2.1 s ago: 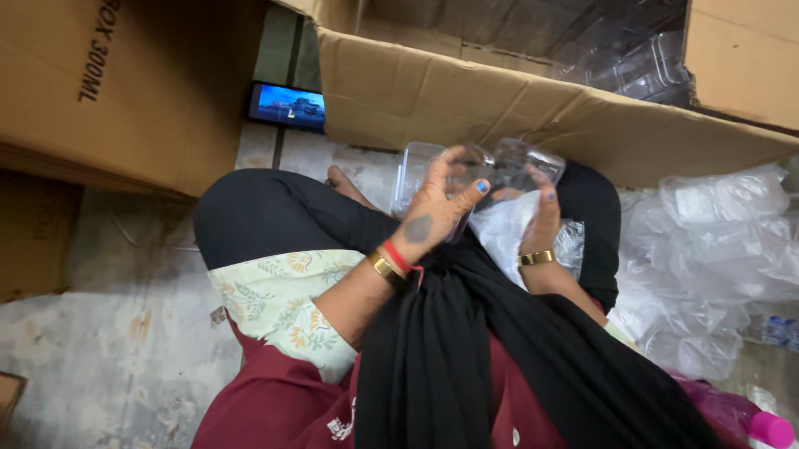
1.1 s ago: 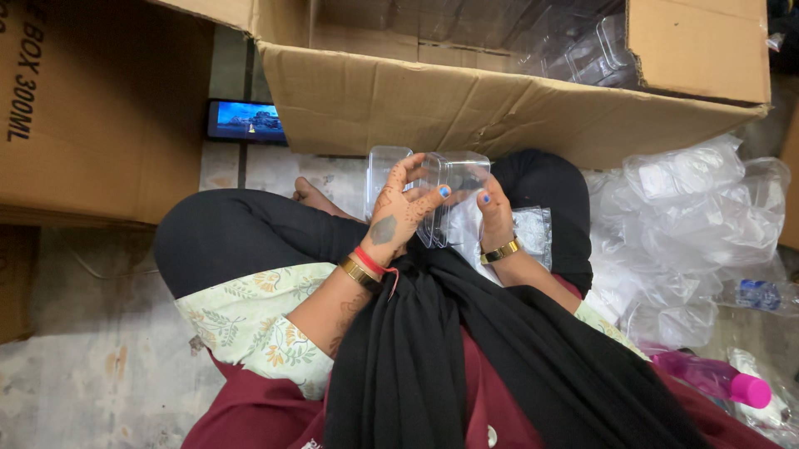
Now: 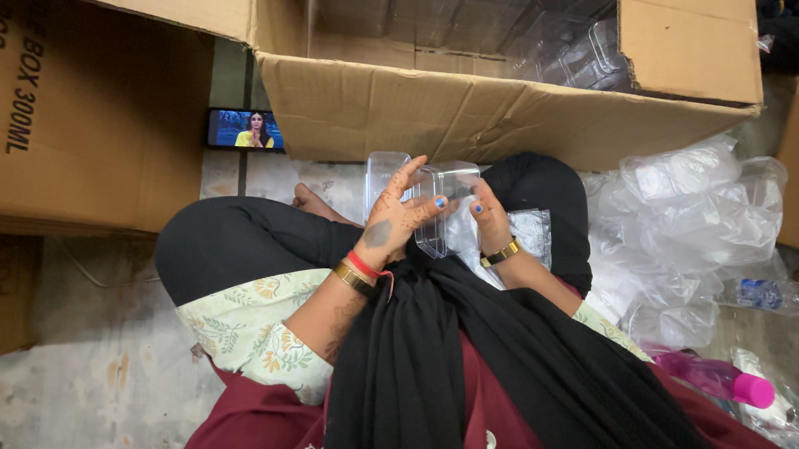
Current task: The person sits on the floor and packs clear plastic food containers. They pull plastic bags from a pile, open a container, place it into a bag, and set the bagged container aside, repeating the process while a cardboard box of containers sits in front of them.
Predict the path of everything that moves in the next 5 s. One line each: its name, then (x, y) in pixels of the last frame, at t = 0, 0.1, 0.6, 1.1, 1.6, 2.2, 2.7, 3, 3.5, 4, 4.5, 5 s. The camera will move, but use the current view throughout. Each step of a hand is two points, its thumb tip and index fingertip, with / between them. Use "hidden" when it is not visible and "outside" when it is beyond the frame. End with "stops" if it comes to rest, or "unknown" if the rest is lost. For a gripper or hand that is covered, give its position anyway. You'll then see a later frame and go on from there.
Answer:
clear lidded plastic container: (446, 206) (448, 205) (452, 188) (419, 185) (430, 190) (434, 178) (435, 207) (443, 207) (445, 212) (439, 204) (437, 215) (439, 215)
thin translucent plastic bag: (464, 237) (464, 237) (466, 235) (451, 235) (452, 238) (466, 231) (466, 240) (476, 239) (475, 240) (482, 224) (480, 250) (480, 250)
left hand: (439, 203)/(422, 156) (450, 208)/(424, 152) (447, 192)/(416, 145) (426, 177)/(393, 150) (408, 168)/(408, 149) (417, 172)/(400, 149) (445, 197)/(412, 159) (445, 196)/(417, 163) (447, 198)/(424, 169) (437, 185)/(406, 156) (448, 211)/(425, 161) (451, 217)/(431, 165)
right hand: (478, 206)/(456, 179) (477, 206)/(459, 177) (492, 174)/(445, 175) (476, 205)/(435, 188) (467, 202)/(424, 198) (491, 187)/(466, 165) (463, 213)/(465, 205) (478, 204)/(470, 175) (473, 207)/(468, 170) (501, 183)/(497, 153) (459, 220)/(465, 181) (462, 220)/(467, 181)

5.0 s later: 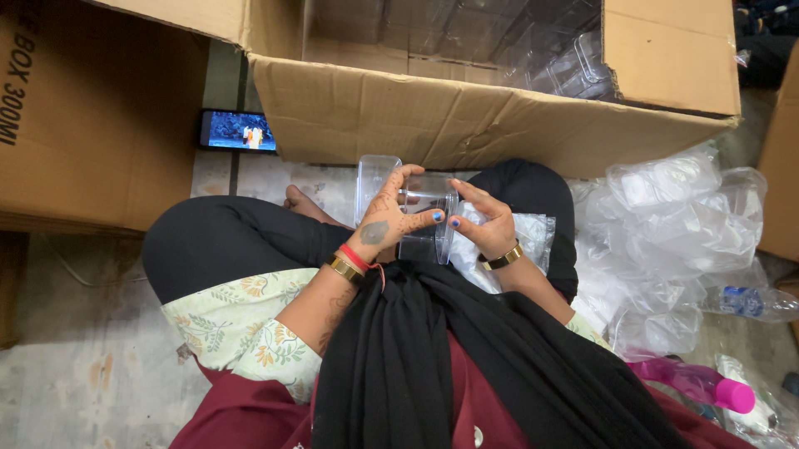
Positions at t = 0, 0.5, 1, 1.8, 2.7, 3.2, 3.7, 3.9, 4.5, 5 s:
clear lidded plastic container: (428, 218) (427, 220) (431, 220) (435, 194) (430, 187) (436, 184) (455, 198) (457, 199) (456, 200) (440, 191)
thin translucent plastic bag: (468, 253) (469, 255) (468, 253) (484, 247) (464, 259) (468, 261) (478, 258) (481, 258) (485, 259) (476, 259)
left hand: (439, 220)/(420, 169) (438, 222)/(423, 175) (441, 220)/(427, 178) (413, 180)/(409, 148) (406, 176)/(415, 151) (430, 198)/(415, 153) (439, 214)/(428, 159) (440, 212)/(427, 154) (441, 212)/(425, 145) (441, 216)/(414, 137)
right hand: (450, 224)/(455, 185) (450, 223)/(454, 189) (451, 218)/(457, 184) (475, 194)/(482, 173) (449, 231)/(443, 189) (440, 234)/(458, 185) (474, 218)/(465, 181) (476, 216)/(470, 182) (478, 216)/(471, 181) (445, 221)/(470, 170)

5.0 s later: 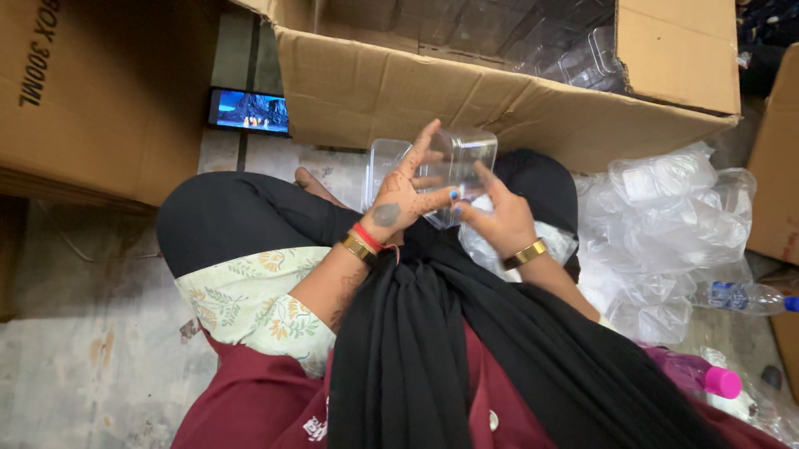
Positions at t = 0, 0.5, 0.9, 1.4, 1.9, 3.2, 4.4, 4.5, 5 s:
clear lidded plastic container: (457, 175) (420, 167) (391, 169) (400, 161) (400, 161) (391, 175) (401, 205) (418, 207) (621, 246)
thin translucent plastic bag: (483, 246) (455, 239) (444, 236) (439, 229) (467, 224) (405, 194) (405, 222) (418, 222) (585, 260)
left hand: (455, 200)/(431, 122) (413, 162)/(384, 131) (385, 153)/(356, 137) (383, 146)/(354, 116) (439, 176)/(440, 182) (365, 132)/(358, 123) (360, 143)/(363, 144) (360, 149)/(360, 138) (328, 131)/(323, 123)
right hand: (455, 208)/(481, 159) (443, 206)/(422, 174) (427, 196)/(420, 183) (434, 182)/(426, 196) (487, 170)/(468, 184) (426, 155)/(417, 132) (429, 211)/(410, 207) (446, 214)/(423, 208) (652, 249)/(630, 238)

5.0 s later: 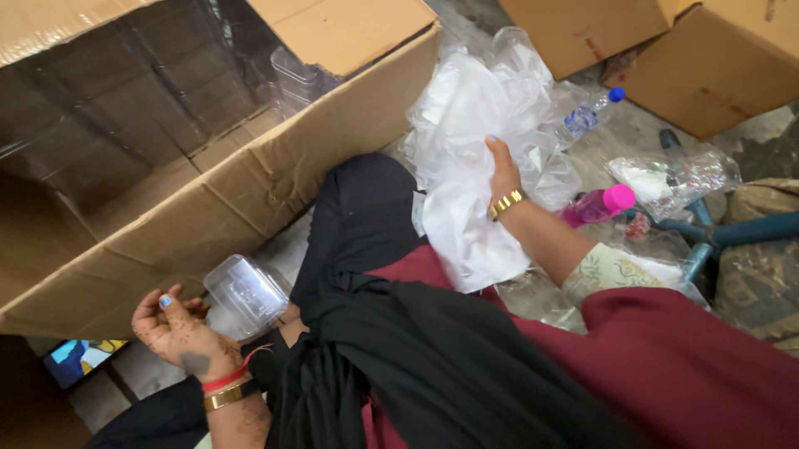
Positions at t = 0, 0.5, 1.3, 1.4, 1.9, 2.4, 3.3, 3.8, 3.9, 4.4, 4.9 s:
clear lidded plastic container: (468, 162) (503, 186) hidden hidden hidden hidden hidden hidden hidden hidden hidden
clear lidded plastic container: (246, 294) (246, 294) (246, 294) (246, 294) (246, 294) (246, 294) (274, 284) (260, 280) (264, 279) (279, 272) (271, 280)
thin translucent plastic bag: (464, 187) (497, 193) hidden hidden hidden hidden hidden hidden hidden hidden hidden
thin translucent plastic bag: hidden hidden (478, 227) (439, 234) (294, 274) (302, 264) (306, 273) (297, 270) (300, 268) (302, 270) (302, 281)
left hand: (165, 299)/(155, 296) (186, 293)/(177, 289) (234, 268)/(224, 258) (268, 255)/(256, 238) (249, 265)/(248, 269) (248, 257)/(257, 258) (243, 276)/(229, 271) (232, 279)/(227, 269) (239, 281)/(232, 270) (229, 272)/(227, 272) (201, 277)/(195, 273)
right hand: (495, 140)/(479, 142) (497, 171)/(482, 186) (416, 181)/(416, 180) (372, 192)/(366, 201) (254, 226)/(242, 240) (278, 221)/(277, 228) (297, 248)/(284, 242) (279, 246)/(265, 239) (280, 252)/(268, 245) (280, 249)/(270, 246) (293, 251)/(271, 251)

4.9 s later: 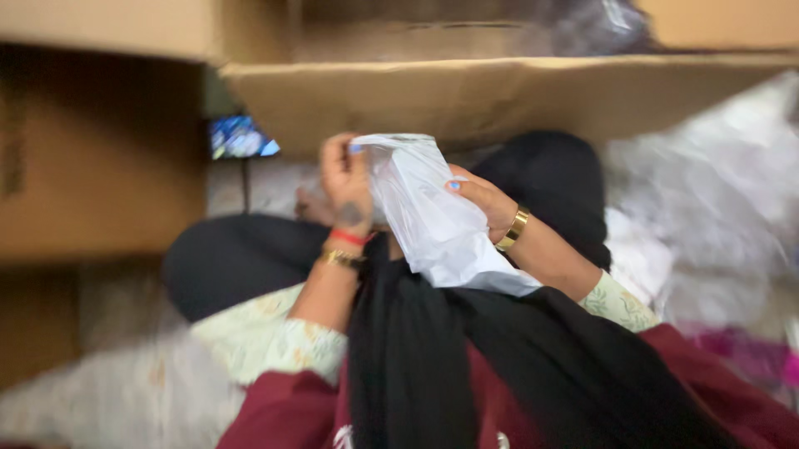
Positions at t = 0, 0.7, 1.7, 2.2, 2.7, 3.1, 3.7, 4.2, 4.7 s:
clear lidded plastic container: (418, 200) (682, 209) hidden hidden hidden hidden hidden hidden hidden
clear lidded plastic container: hidden (389, 188) (389, 188) (389, 188) (389, 188) (389, 188) (381, 188) (374, 186) (438, 187)
thin translucent plastic bag: (431, 215) (661, 217) hidden hidden hidden hidden hidden hidden hidden
thin translucent plastic bag: hidden hidden (428, 201) (425, 204) (434, 221) (429, 212) (417, 195) (409, 186) (451, 207)
left hand: (356, 149)/(354, 142) (324, 140)/(323, 138) (389, 158)/(386, 164) (390, 156)/(392, 165) (365, 170)/(364, 165) (368, 157)/(370, 150) (370, 137)/(375, 148) (359, 121)/(364, 125) (410, 170)/(413, 161)
right hand: (448, 186)/(421, 168) (722, 217)/(678, 216) (423, 147)/(414, 143) (426, 141)/(425, 149) (422, 182)/(422, 183) (422, 166)/(422, 151) (407, 147)/(403, 144) (373, 146)/(365, 144) (465, 182)/(452, 170)

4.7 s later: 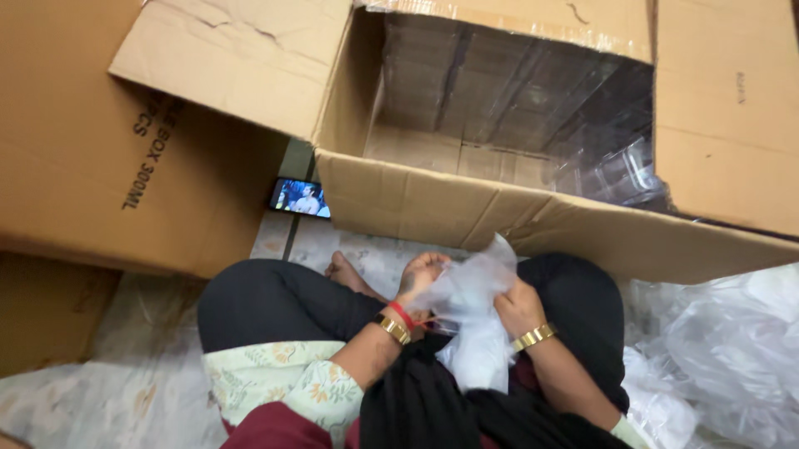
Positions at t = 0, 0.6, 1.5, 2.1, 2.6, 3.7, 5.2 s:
clear lidded plastic container: (468, 289) (445, 291) (655, 314) (727, 355) hidden hidden hidden
thin translucent plastic bag: (474, 309) (455, 313) (612, 316) (699, 353) hidden hidden hidden
thin translucent plastic bag: hidden hidden hidden hidden (585, 357) (432, 342) (421, 348)
stack of clear plastic containers: (415, 77) (415, 77) (415, 77) (415, 77) (415, 77) (384, 94) (366, 126)
left hand: (442, 264)/(447, 257) (406, 227)/(411, 231) (386, 224)/(402, 229) (396, 220)/(409, 227) (407, 230)/(416, 229) (386, 123)/(375, 122) (392, 183)/(379, 173)
right hand: (493, 289)/(483, 274) (481, 281)/(471, 289) (624, 328)/(615, 303) (761, 345)/(697, 362) (586, 290)/(592, 287) (396, 303)/(402, 295) (382, 302)/(389, 295)

